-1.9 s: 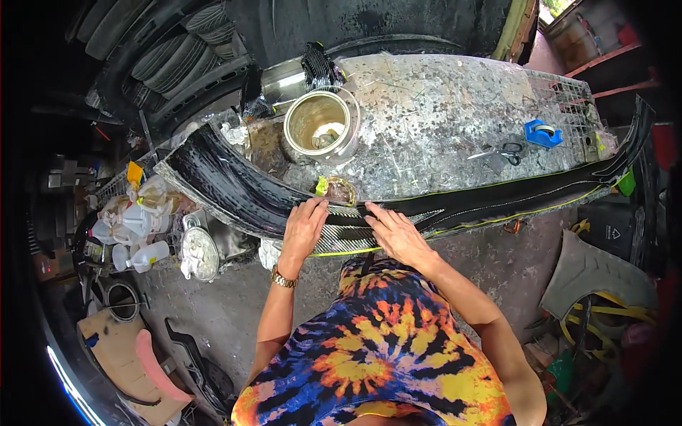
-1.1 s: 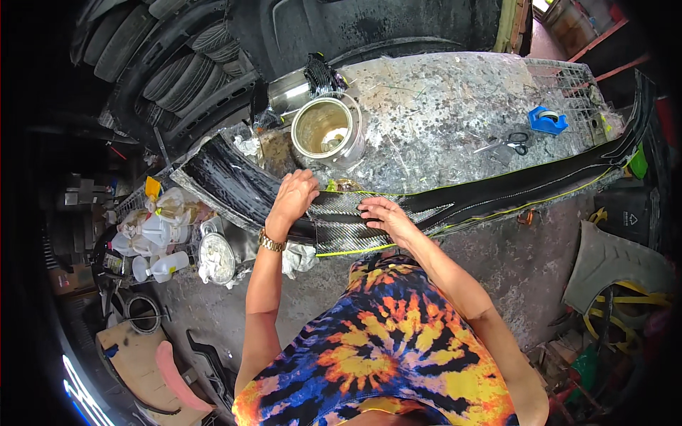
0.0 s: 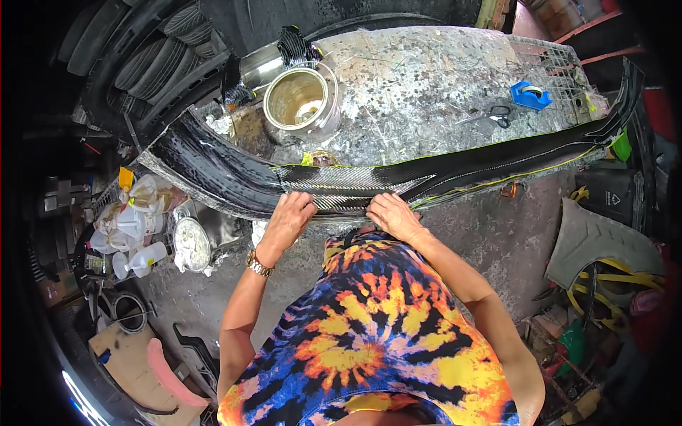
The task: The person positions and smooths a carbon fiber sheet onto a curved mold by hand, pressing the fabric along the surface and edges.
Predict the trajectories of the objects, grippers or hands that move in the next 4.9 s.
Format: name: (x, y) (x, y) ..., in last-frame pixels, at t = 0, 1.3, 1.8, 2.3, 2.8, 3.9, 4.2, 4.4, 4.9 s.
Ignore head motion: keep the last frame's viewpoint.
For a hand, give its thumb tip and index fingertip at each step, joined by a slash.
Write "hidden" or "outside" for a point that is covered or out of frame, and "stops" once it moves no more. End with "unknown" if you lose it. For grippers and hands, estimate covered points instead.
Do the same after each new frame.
left hand: (311, 215)/(311, 211) (303, 216)/(307, 209) (303, 222)/(308, 214) (298, 221)/(302, 212) (319, 217)/(308, 192) (288, 166)/(285, 164) (286, 164)/(284, 160) (292, 169)/(289, 156) (332, 169)/(325, 165)
right hand: (370, 217)/(372, 212) (379, 221)/(374, 211) (360, 228)/(343, 216) (358, 227)/(344, 216) (357, 228)/(343, 215) (342, 211)/(336, 191) stops

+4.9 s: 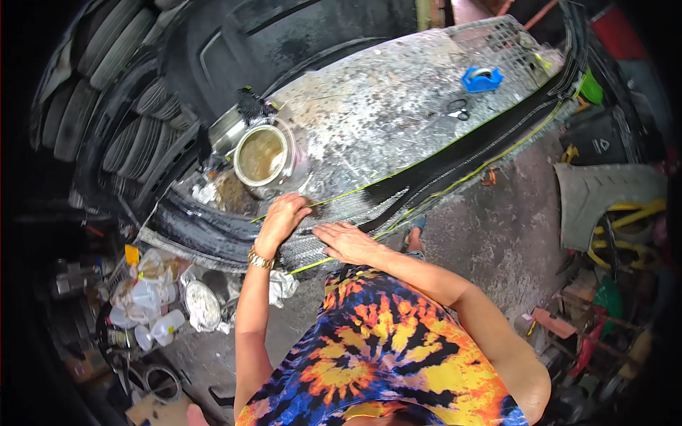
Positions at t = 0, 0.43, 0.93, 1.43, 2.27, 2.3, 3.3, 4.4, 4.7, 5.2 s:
carbon fiber sheet with yellow edges: (426, 179) (430, 176) (424, 178) (414, 185) (412, 185) (411, 186) (414, 186) (410, 187) stops
left hand: (310, 211)/(303, 208) (302, 209)/(296, 206) (288, 209)/(280, 205) (293, 253)/(283, 236) (293, 248)/(279, 229) (293, 249)/(278, 229) (299, 268)/(301, 256) stops
right hand: (328, 250)/(317, 230) (324, 250)/(314, 228) (332, 248)/(317, 230) (336, 246)/(321, 228) (336, 235)/(331, 242) (336, 236)/(331, 242) (326, 239)/(317, 244) (287, 209)/(288, 202) (279, 214)/(274, 203) (281, 210)/(285, 205)

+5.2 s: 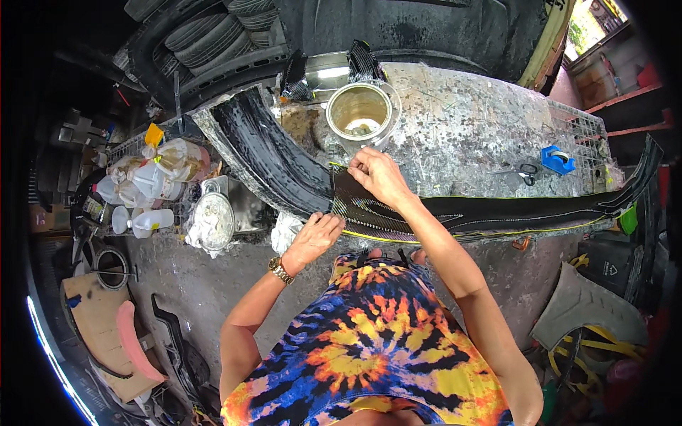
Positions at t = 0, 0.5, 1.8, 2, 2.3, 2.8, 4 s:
carbon fiber sheet with yellow edges: (469, 215) (470, 216) (472, 214) (475, 214) (478, 214) (485, 215) (486, 215)
left hand: (333, 234)/(342, 221) (334, 232)/(341, 222) (336, 218)/(338, 203) (339, 220)/(339, 202) (342, 220)/(340, 200) (337, 215)/(334, 199) (410, 231)/(425, 214)
right hand: (352, 172)/(357, 169) (356, 237)/(350, 213) (353, 230)/(351, 202) (370, 236)/(368, 208) (372, 235)/(371, 208) (401, 240)/(404, 215) (470, 261)/(470, 252)

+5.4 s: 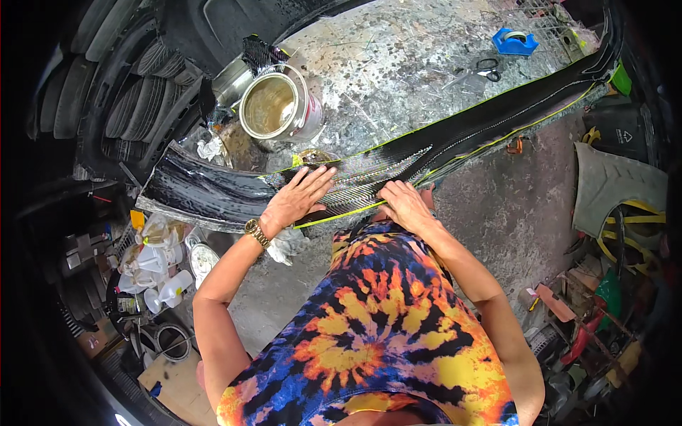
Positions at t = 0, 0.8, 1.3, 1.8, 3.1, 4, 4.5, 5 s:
carbon fiber sheet with yellow edges: (448, 141) (445, 142) (444, 139) (448, 139) (501, 122) (496, 105) (516, 100) (520, 98)
left hand: (326, 208)/(334, 178) (347, 223)/(346, 211) (336, 218)/(338, 213) (304, 227)/(309, 210) (493, 181)/(475, 180) (472, 111)/(475, 67) (495, 115)/(496, 72) (494, 112)/(493, 71)
right hand: (382, 209)/(382, 198) (376, 204)/(378, 201) (370, 209)/(367, 203) (372, 208)/(367, 199) (506, 269)/(505, 268) (542, 241)/(542, 240) (545, 220)/(543, 219) (544, 222)/(541, 221)

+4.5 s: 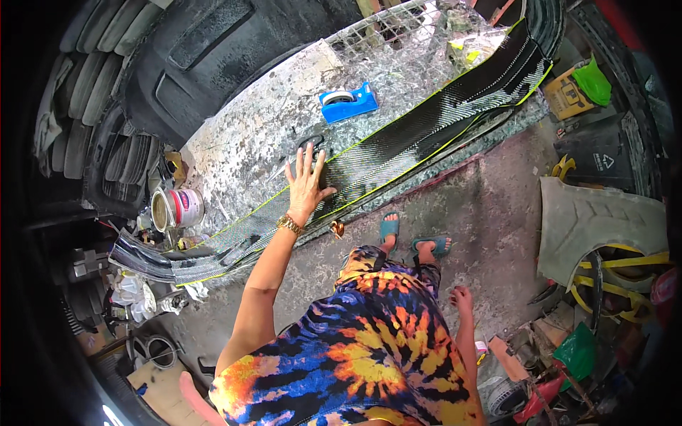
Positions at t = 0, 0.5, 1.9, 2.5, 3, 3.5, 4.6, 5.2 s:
carbon fiber sheet with yellow edges: (336, 179) (340, 176) (336, 193) (346, 188) (315, 209) (330, 191) (365, 165) (367, 170)
left hand: (334, 192)/(319, 150) (331, 190)/(313, 151) (348, 224)/(339, 203) (335, 236)/(325, 211) (305, 247)/(297, 229) (281, 253)/(273, 239) (443, 165)/(434, 144) (454, 162)/(441, 140)
right hand: (454, 288)/(454, 286) (454, 289)/(453, 287) (370, 214)/(353, 198) (412, 187)/(405, 163) (439, 165)/(433, 144) (434, 162)/(433, 141) (455, 160)/(448, 135) (460, 157)/(451, 137)

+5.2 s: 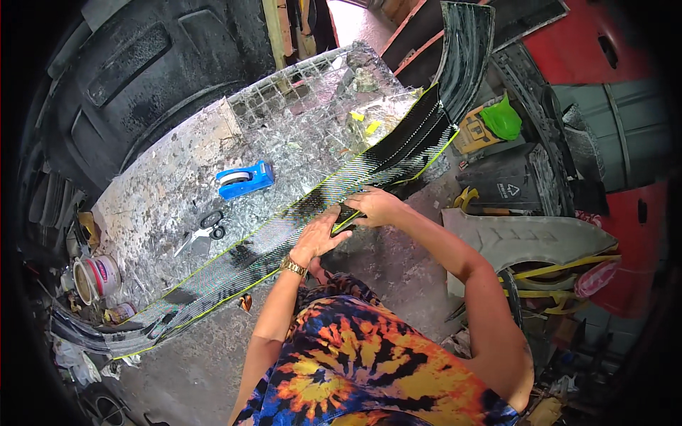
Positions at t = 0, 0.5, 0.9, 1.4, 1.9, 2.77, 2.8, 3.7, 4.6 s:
carbon fiber sheet with yellow edges: (266, 245) (269, 244) (279, 241) (269, 251) (271, 246) (282, 239) (283, 238) (288, 237) (289, 235)
left hand: (350, 232)/(337, 208) (360, 223)/(343, 202) (362, 216)/(341, 202) (370, 219)/(347, 204) (361, 209)/(339, 206) (351, 182)/(330, 192) (353, 180)/(331, 191) (367, 172)/(358, 184) (390, 189)/(375, 176)
right hand: (355, 223)/(347, 203) (390, 202)/(386, 185) (373, 210)/(358, 189) (376, 222)/(348, 195) (396, 210)/(376, 192) (472, 171)/(457, 160) (472, 171)/(457, 159) (448, 181)/(432, 169) (394, 188)/(379, 172)

